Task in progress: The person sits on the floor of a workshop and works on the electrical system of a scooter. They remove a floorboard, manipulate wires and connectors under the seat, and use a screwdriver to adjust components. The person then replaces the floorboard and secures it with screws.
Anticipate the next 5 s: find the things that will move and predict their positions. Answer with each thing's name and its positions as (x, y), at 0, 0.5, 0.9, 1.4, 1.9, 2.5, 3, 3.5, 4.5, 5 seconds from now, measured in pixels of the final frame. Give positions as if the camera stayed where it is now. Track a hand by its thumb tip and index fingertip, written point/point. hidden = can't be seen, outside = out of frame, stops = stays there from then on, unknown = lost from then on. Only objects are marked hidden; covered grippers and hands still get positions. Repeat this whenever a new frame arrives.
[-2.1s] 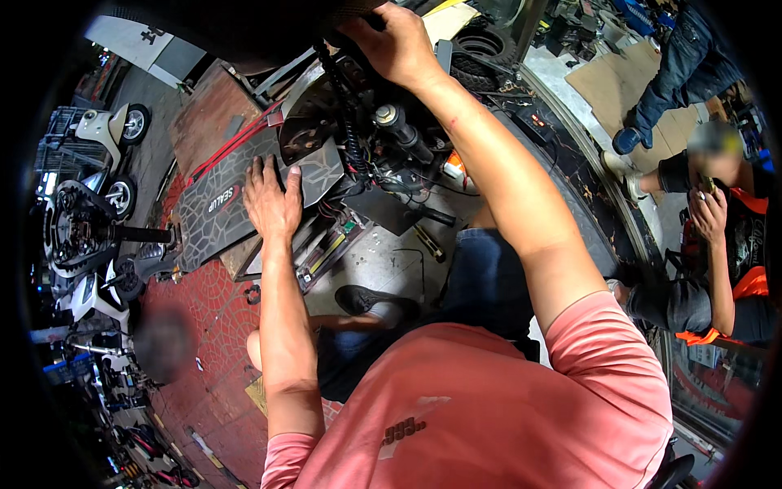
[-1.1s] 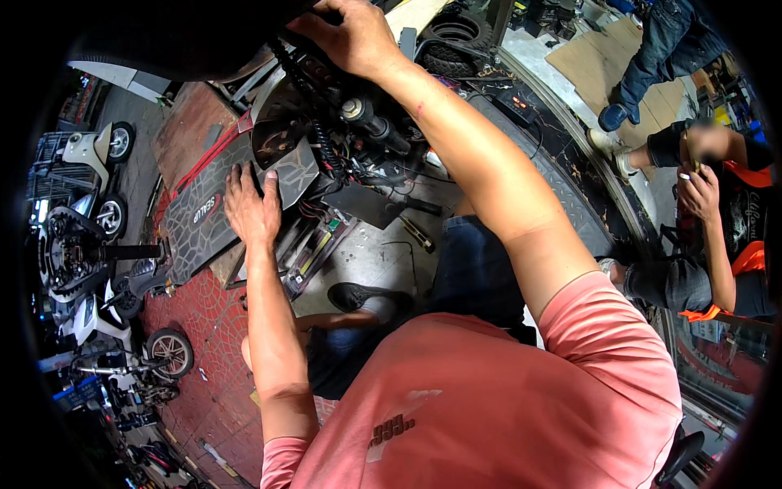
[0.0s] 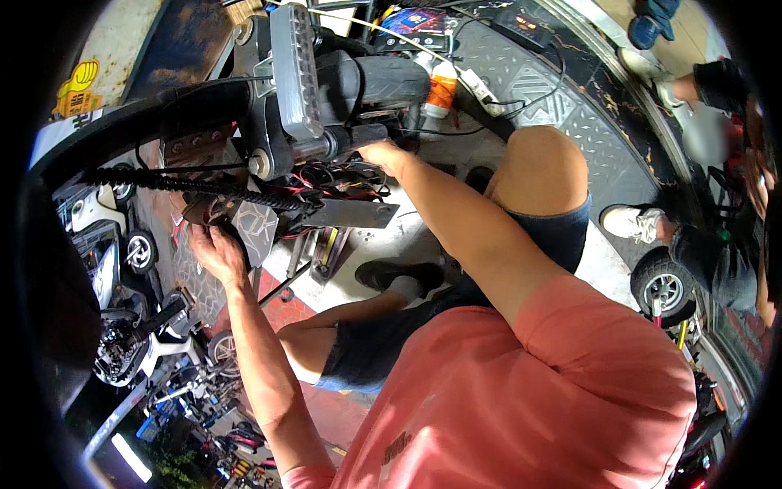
black electric scooter: (226, 196) (216, 214) (211, 205) (222, 197) (230, 195) (227, 200) (223, 217) (227, 240) (192, 217) (190, 250)
silver controller box: hidden hidden hidden (360, 157) hidden hidden hidden hidden (354, 139) (338, 162)
bundle of colored wires: (342, 181) (331, 187) (322, 183) (321, 171) (311, 201) (311, 201) (311, 201) (313, 194) (317, 185) (319, 202)
left hand: (211, 221)/(203, 206) (209, 224)/(198, 214) (209, 222)/(197, 209) (102, 241)/(100, 222) (165, 124)/(175, 114) (156, 132)/(195, 131) (155, 173)/(168, 148) (198, 206)/(200, 199) (205, 226)/(204, 226) (214, 235)/(211, 228)
right hand: (351, 142)/(353, 139) (338, 151)/(334, 153) (340, 153)/(333, 156) (359, 142)/(353, 148) (443, 62)/(442, 57) (118, 132)/(105, 112) (81, 286)/(77, 230) (121, 313)/(105, 284) (347, 136)/(363, 136) (329, 150)/(326, 161)

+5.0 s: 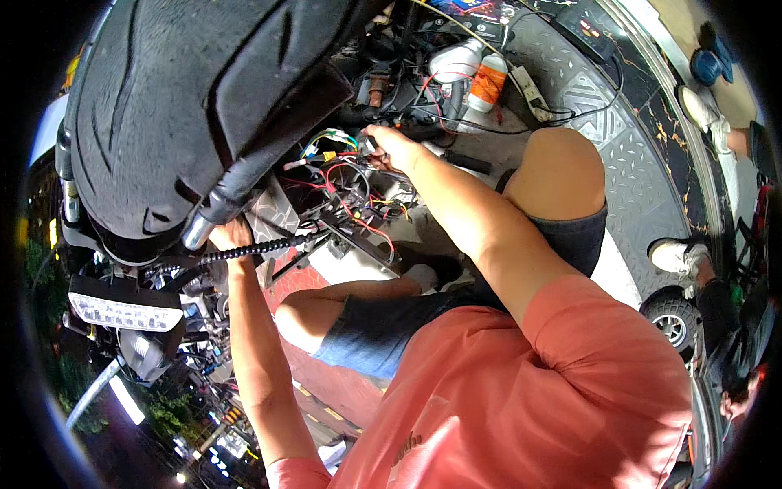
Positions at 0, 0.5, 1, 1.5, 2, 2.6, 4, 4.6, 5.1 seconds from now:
black electric scooter: (208, 220) (216, 210) (224, 221) (224, 221) (224, 221) (224, 221) (224, 221) (224, 221) (216, 224)
silver controller box: (370, 143) (340, 66) (335, 53) (361, 48) (349, 76) (368, 86) hidden hidden hidden
bundle of colored wires: (346, 181) (344, 175) (346, 173) (360, 173) (356, 171) (363, 152) (348, 163) (348, 173) (381, 157)
left hand: (234, 206)/(231, 198) (236, 204)/(233, 204) (342, 272)/(350, 256) (406, 208)/(399, 205) (343, 180)/(365, 163) (320, 178)/(330, 147) (340, 205)/(341, 177) (217, 259)/(219, 253) (245, 214)/(231, 212)
right hand: (362, 129)/(358, 140) (318, 57)/(315, 54) (316, 44)/(315, 59) (341, 43)/(344, 63) (342, 53)/(342, 68) (357, 76)/(357, 86) (335, 156)/(329, 155) (328, 153)/(303, 142) (382, 155)/(365, 136)

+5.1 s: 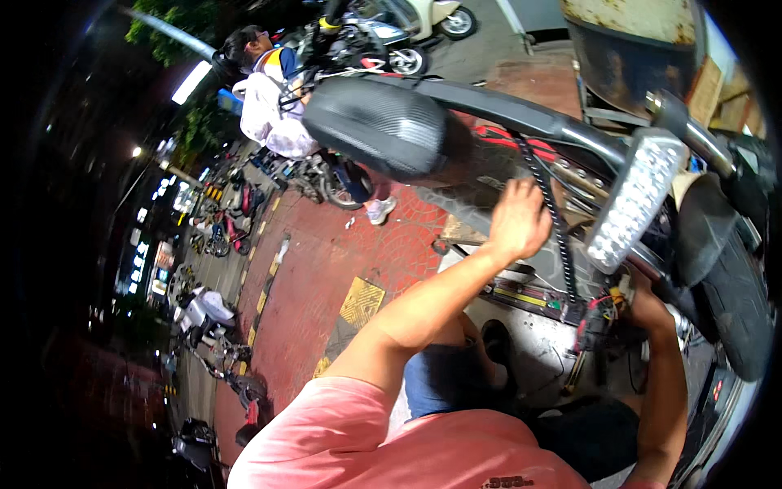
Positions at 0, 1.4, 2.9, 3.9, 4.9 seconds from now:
bundle of colored wires: (607, 306) (594, 292) (594, 297) (578, 296) (593, 296)
left hand: (537, 209)/(532, 191) (534, 196)/(526, 174) (534, 196)/(526, 182) stops
right hand: (622, 314)/(625, 291) (614, 295)/(612, 275) (600, 276)/(612, 242) (599, 256)/(608, 242) (609, 247)/(603, 246)

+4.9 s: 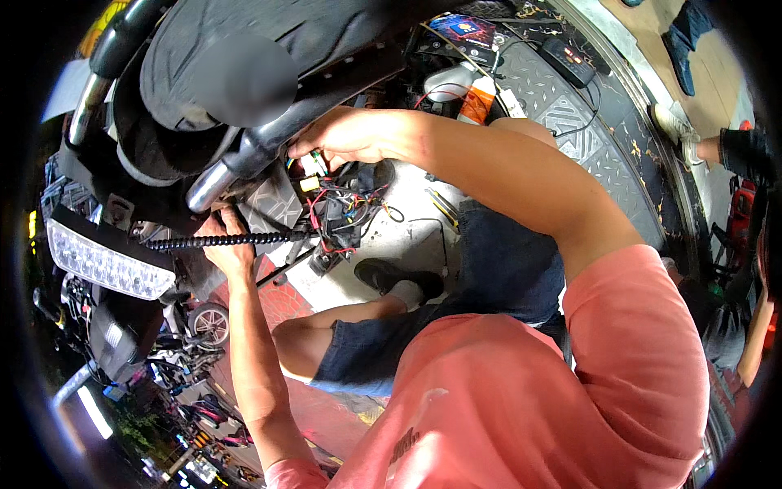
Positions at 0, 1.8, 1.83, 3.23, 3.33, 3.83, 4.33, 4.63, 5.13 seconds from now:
black electric scooter: (220, 202) (221, 212) (221, 224) stops
black rectangular cover plate: (334, 238) (334, 238) (334, 238) (391, 202) (389, 203) (375, 189) (363, 197) (358, 180) (351, 182)
bundle of colored wires: (336, 193) (342, 193) (341, 193) (344, 173) (342, 171) (329, 160) (323, 170) (324, 157) (328, 161)
left hand: (226, 205)/(214, 201) (215, 221)/(213, 218) (213, 229)/(215, 224) (331, 194)/(382, 173) (328, 196)/(381, 173) (331, 199)/(367, 165) (337, 205)/(367, 173) (339, 195)/(358, 163) (331, 205)/(339, 168)
right hand: (290, 156)/(289, 161) (342, 115)/(341, 106) (351, 111)/(350, 103) (369, 191)/(348, 147) (364, 185)/(349, 149) (332, 169)/(331, 132) (324, 176)/(307, 148) (299, 162)/(299, 122) (305, 172)/(298, 137)

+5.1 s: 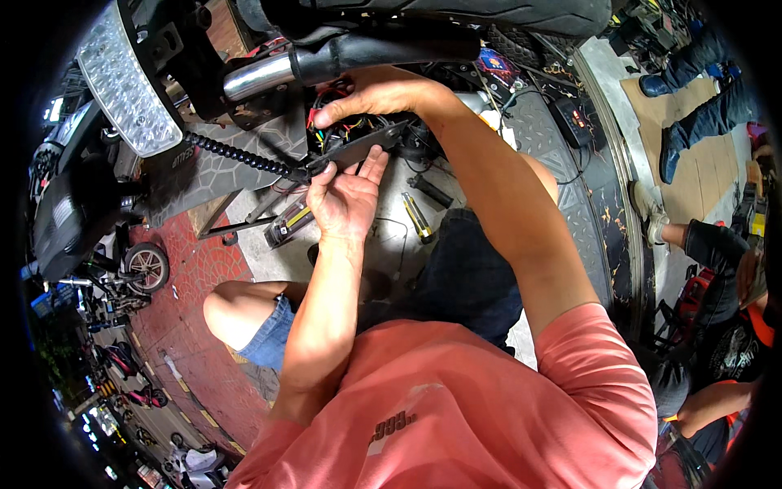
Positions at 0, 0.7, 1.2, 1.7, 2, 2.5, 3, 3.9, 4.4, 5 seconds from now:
black rectangular cover plate: (356, 149) (350, 152) (350, 147) (346, 171) (357, 175) (351, 166) (340, 159) (357, 177) stops
bundle of colored wires: (342, 122) (333, 127) (329, 125) (350, 133) (347, 136) (339, 132) (317, 131) (330, 127) (329, 121) (325, 123)
left hand: (330, 163)/(346, 134) (334, 163)/(348, 129) (329, 162)/(347, 132) (322, 176)/(354, 142) (319, 179)/(346, 149) (322, 174)/(344, 147) (330, 164)/(349, 140) (325, 177)/(340, 123) stops
right hand: (320, 122)/(322, 91) (309, 99)/(312, 85) (311, 90)/(319, 82) (386, 100)/(387, 127) (380, 96)/(357, 133) (339, 81)/(342, 102) (316, 79)/(311, 82) (292, 83)/(290, 90) (297, 84)/(299, 90) (291, 80)/(292, 88)

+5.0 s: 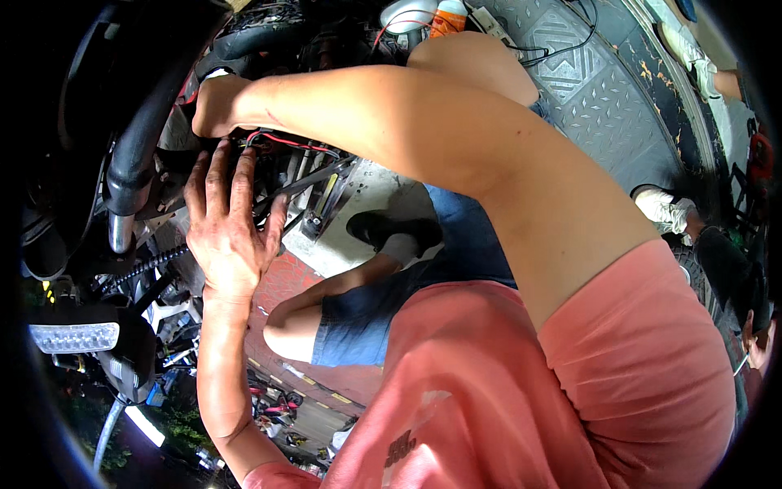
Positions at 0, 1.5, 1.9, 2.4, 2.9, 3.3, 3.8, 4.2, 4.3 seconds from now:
black rectangular cover plate: (308, 181) (308, 181) (308, 181) (297, 173) (245, 153) (237, 151) (220, 187) stops
bundle of colored wires: (254, 139) (256, 135) (261, 137) (254, 130) (229, 130) (241, 148) stops
left hand: (273, 194)/(249, 146) (274, 190)/(229, 138) (274, 192)/(226, 137) (280, 180)/(234, 148) (272, 178)/(221, 153) (258, 234)/(247, 230) (265, 187)/(234, 204) (266, 174)/(228, 197) (266, 173)/(226, 193)
right hand: (203, 124)/(214, 125) (203, 125)/(204, 121) (212, 124)/(219, 115) (304, 118)/(318, 127) (243, 105)/(289, 33) (216, 95)/(233, 71) (232, 94)/(241, 66) (228, 106)/(232, 76) (223, 115)/(227, 82)

